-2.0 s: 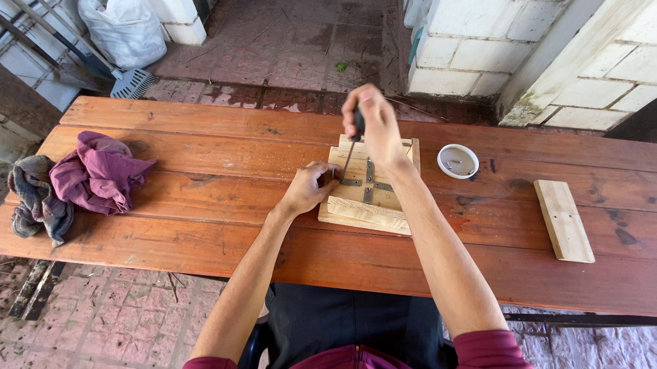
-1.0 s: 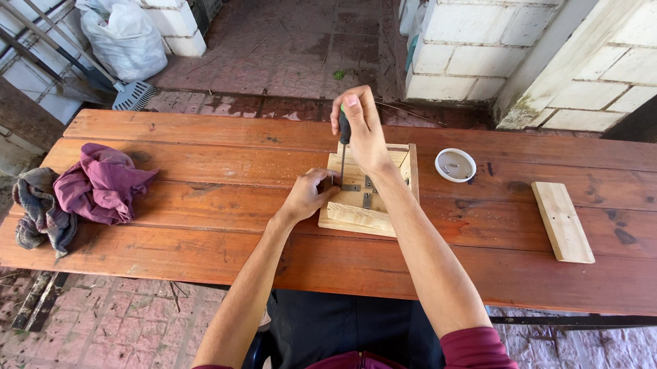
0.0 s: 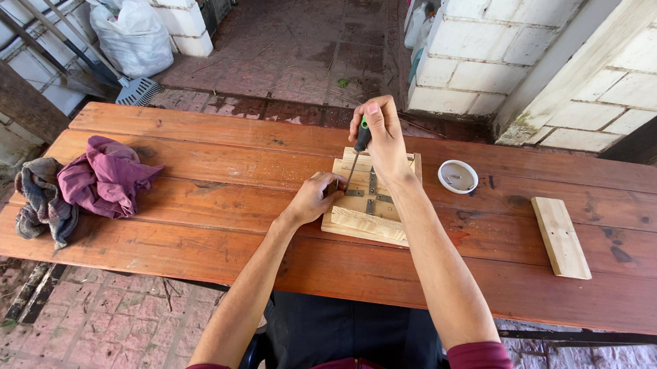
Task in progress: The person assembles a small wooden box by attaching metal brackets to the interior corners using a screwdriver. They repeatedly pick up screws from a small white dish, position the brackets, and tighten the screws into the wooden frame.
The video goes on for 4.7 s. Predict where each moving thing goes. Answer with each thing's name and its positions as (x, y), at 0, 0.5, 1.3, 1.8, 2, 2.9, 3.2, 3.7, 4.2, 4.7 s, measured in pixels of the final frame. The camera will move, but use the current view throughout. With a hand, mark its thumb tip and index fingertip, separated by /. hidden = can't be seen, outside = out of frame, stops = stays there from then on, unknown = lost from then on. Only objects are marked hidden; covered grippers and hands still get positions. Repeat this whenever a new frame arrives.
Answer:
black and green screwdriver: (357, 153) (355, 152) (345, 159) (354, 156) (361, 157) (472, 177) (440, 214) (446, 216) stops
right hand: (373, 102)/(363, 110) (365, 100)/(359, 111) (340, 117)/(338, 119) (351, 117)/(354, 127) (363, 136)/(372, 136) (479, 196)/(481, 180) (443, 225)/(448, 220) (385, 185)/(390, 181) (345, 194)/(349, 191) (381, 186)/(378, 184)

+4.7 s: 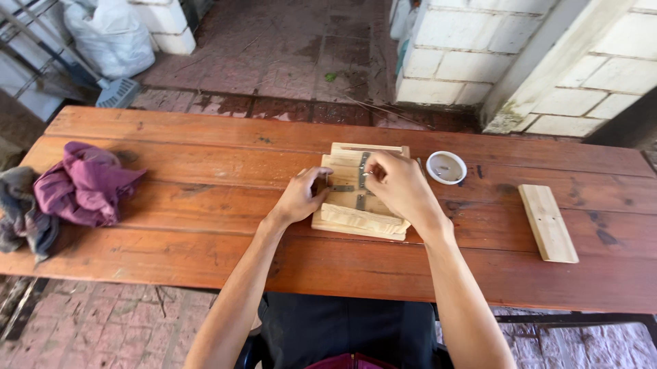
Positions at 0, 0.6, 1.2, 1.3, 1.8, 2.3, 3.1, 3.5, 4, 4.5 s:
metal L-bracket: (339, 188) (342, 188) (343, 187) (342, 187) (297, 172) (257, 159) (261, 158) (255, 160) stops
small metal screw: (365, 174) (474, 163) hidden hidden hidden hidden hidden hidden hidden hidden
left hand: (328, 193)/(332, 172) (330, 194)/(337, 176) (331, 190)/(336, 174) (330, 190)/(334, 174) (317, 170)/(322, 170) (243, 159)/(254, 158) (256, 162)/(263, 152) (330, 162)/(331, 137) (324, 169)/(332, 155) (326, 175)/(314, 173)
right hand: (369, 180)/(366, 178) (475, 168)/(475, 162) (452, 167)/(450, 163) (450, 175)/(448, 172) (417, 215)/(417, 209) (419, 221)/(416, 218) (420, 222)/(418, 218) (429, 224)/(444, 212) (415, 237)/(429, 219) (370, 236)/(420, 206)

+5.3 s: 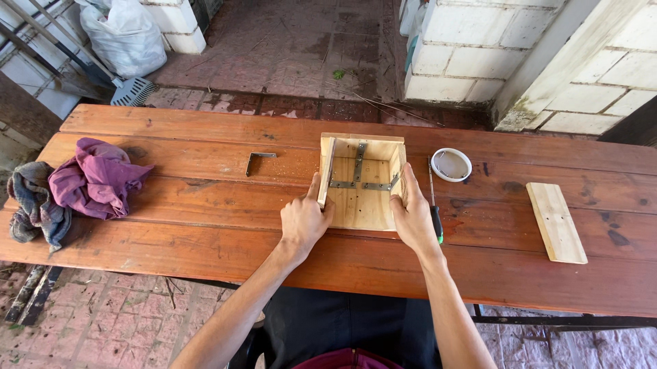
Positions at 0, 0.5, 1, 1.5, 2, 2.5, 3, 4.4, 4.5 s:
black and green screwdriver: (433, 203) (433, 203) (418, 193) (402, 174) stops
left hand: (326, 201)/(317, 177) (330, 183)/(314, 160) (324, 181)/(324, 149) stops
right hand: (391, 201)/(404, 161) (431, 217)/(445, 204) (442, 192)/(433, 184) (413, 168)/(410, 170) (413, 168)/(409, 170) (412, 173)/(409, 168) (406, 171)/(403, 165) (408, 172)/(413, 164) (409, 171)/(414, 162)

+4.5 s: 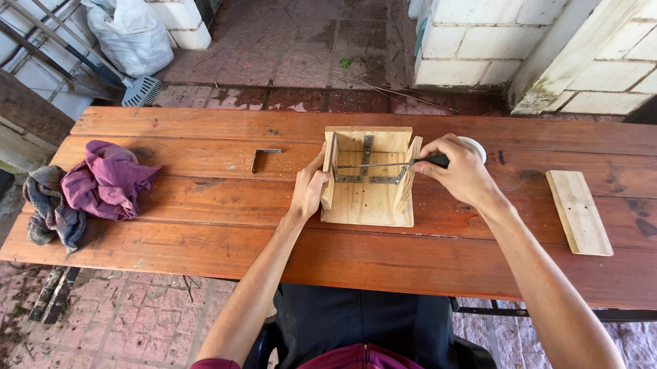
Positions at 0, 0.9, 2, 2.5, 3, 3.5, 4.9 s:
left hand: (330, 177)/(331, 142) (329, 171)/(331, 137) (329, 177)/(328, 141) (330, 176)/(329, 141) (330, 174)/(329, 140) (329, 173)/(329, 139) (322, 164)/(328, 139)
right hand: (416, 164)/(422, 155) (424, 176)/(424, 176) (422, 163)/(427, 158) (427, 153)/(432, 143) (430, 147)/(436, 169) (429, 156)/(426, 152) (431, 153)/(429, 142)

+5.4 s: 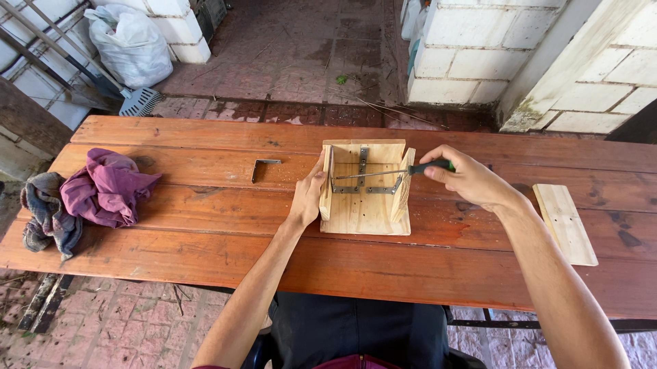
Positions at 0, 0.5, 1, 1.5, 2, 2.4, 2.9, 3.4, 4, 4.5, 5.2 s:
black and green screwdriver: (404, 170) (405, 175) (404, 173) (405, 169) (405, 173) (405, 175) (404, 175) (405, 173) (444, 204) (448, 213) (448, 213)
right hand: (428, 170)/(425, 169) (427, 160)/(428, 179) (418, 172)/(416, 169) (435, 149)/(428, 162) (428, 179)/(424, 170) (424, 184)/(422, 175) (417, 180)/(416, 170) (419, 173)/(414, 167) (442, 212)/(450, 208) (384, 187)/(385, 186) (340, 186)/(342, 182)

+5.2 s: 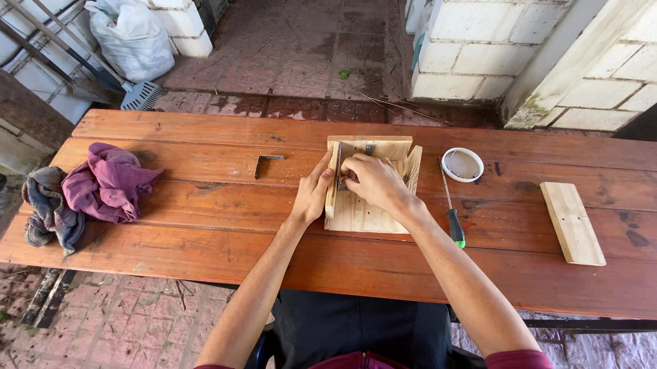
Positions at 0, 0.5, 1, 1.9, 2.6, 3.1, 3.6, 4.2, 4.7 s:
black and green screwdriver: (451, 207) (451, 207) (451, 207) (451, 207) (451, 207) (451, 207) (456, 208) (408, 196) (407, 191)
small metal screw: (343, 178) (343, 179) (343, 178) (419, 196) hidden hidden hidden hidden hidden
left hand: (329, 171)/(333, 149) (331, 171)/(333, 148) (332, 172)/(334, 148) (333, 173)/(333, 149) (337, 169)/(336, 152) (334, 169)/(335, 151) (338, 181)/(333, 152) stops
right hand: (345, 181)/(347, 177) (346, 180)/(348, 177) (346, 183)/(347, 179) (423, 197)/(415, 191) (475, 165)/(472, 163) (454, 183)/(456, 182) (450, 223)/(459, 211) (421, 202)/(416, 191) (422, 194)/(416, 185)

